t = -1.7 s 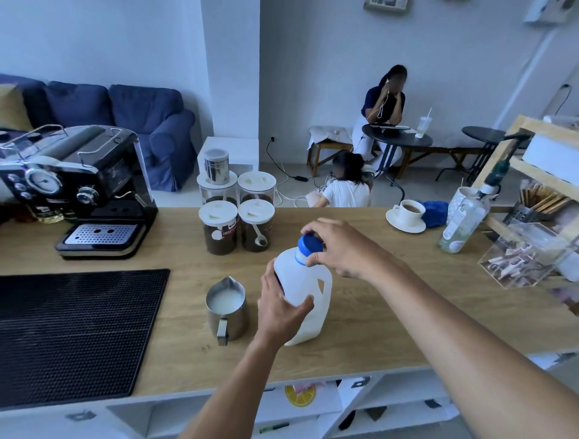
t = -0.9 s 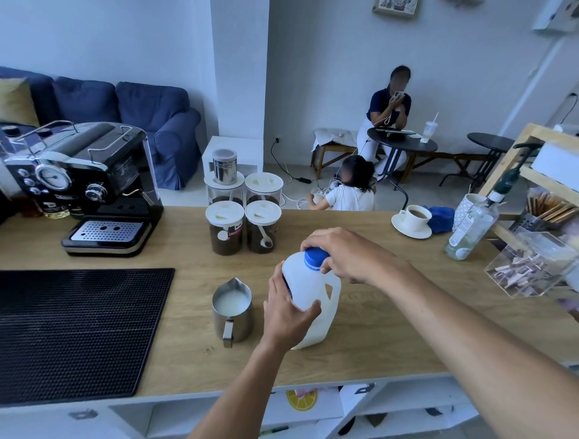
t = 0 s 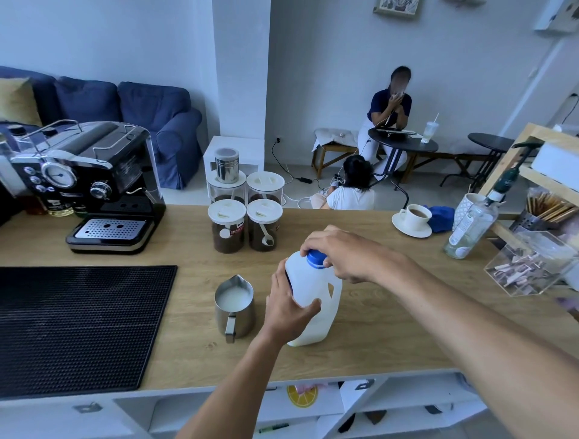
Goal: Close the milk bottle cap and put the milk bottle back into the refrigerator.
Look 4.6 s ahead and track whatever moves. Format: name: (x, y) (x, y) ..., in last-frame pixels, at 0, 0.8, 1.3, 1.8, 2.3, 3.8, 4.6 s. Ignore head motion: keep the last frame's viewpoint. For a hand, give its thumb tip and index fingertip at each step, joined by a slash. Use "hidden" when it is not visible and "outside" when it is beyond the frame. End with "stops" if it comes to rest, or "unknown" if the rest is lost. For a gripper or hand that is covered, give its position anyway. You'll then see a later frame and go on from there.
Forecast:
left hand: (322, 301)/(289, 259) (321, 300)/(291, 259) (321, 300)/(291, 259) (323, 302)/(293, 259) (326, 312)/(302, 269) unknown
right hand: (339, 259)/(304, 254) (305, 260)/(327, 252) (304, 256)/(332, 254) (326, 271)/(335, 245) (336, 303)/(341, 309) unknown

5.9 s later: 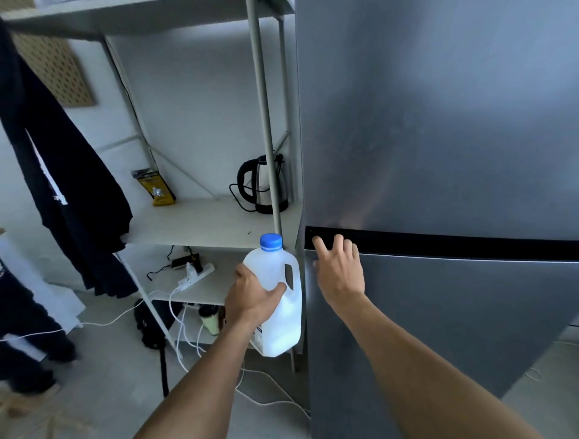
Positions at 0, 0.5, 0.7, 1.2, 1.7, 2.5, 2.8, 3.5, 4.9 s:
white plastic milk bottle: (273, 300) (253, 375) (256, 428) outside hidden hidden hidden outside outside
blue bottle cap: (271, 242) (264, 289) (274, 323) (428, 432) outside hidden hidden outside outside
gray lower refrigerator door: (425, 344) (440, 408) outside outside outside outside outside stops
left hand: (280, 282)/(248, 276) (276, 328)/(238, 313) (286, 362)/(246, 339) outside/(331, 401) outside outside outside outside outside
right hand: (323, 271)/(323, 249) (328, 338)/(338, 318) (372, 352)/(389, 366) outside unknown

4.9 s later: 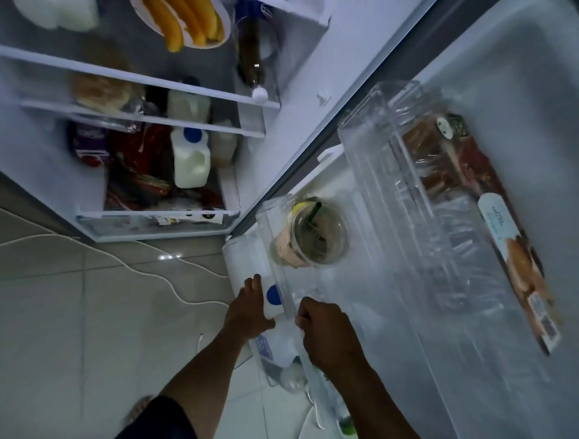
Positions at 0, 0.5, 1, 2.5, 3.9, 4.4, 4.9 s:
white plastic milk bottle: (279, 324) (280, 332) (281, 351) hidden hidden hidden hidden
blue bottle cap: (274, 295) (281, 304) (289, 322) hidden hidden hidden hidden
gray lower refrigerator door: (425, 262) (425, 262) (425, 262) outside hidden hidden outside
left hand: (283, 325)/(260, 280) (277, 325)/(263, 281) (268, 295)/(259, 292) outside unknown

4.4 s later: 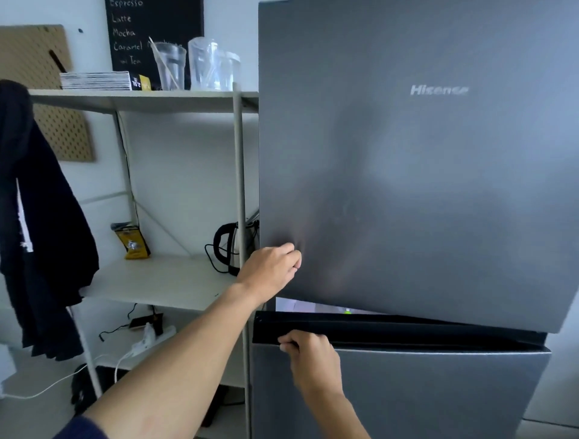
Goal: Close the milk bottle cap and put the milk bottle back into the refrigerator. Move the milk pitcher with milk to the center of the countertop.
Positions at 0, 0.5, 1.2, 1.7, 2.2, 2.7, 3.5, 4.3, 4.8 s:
gray lower refrigerator door: (398, 389) (386, 390) (381, 419) (381, 419) hidden hidden hidden hidden hidden
left hand: (294, 263)/(293, 265) (292, 267)/(290, 268) (256, 313)/(253, 314) outside unknown
right hand: (288, 337)/(279, 332) (291, 315)/(281, 308) (284, 322)/(288, 308) outside unknown

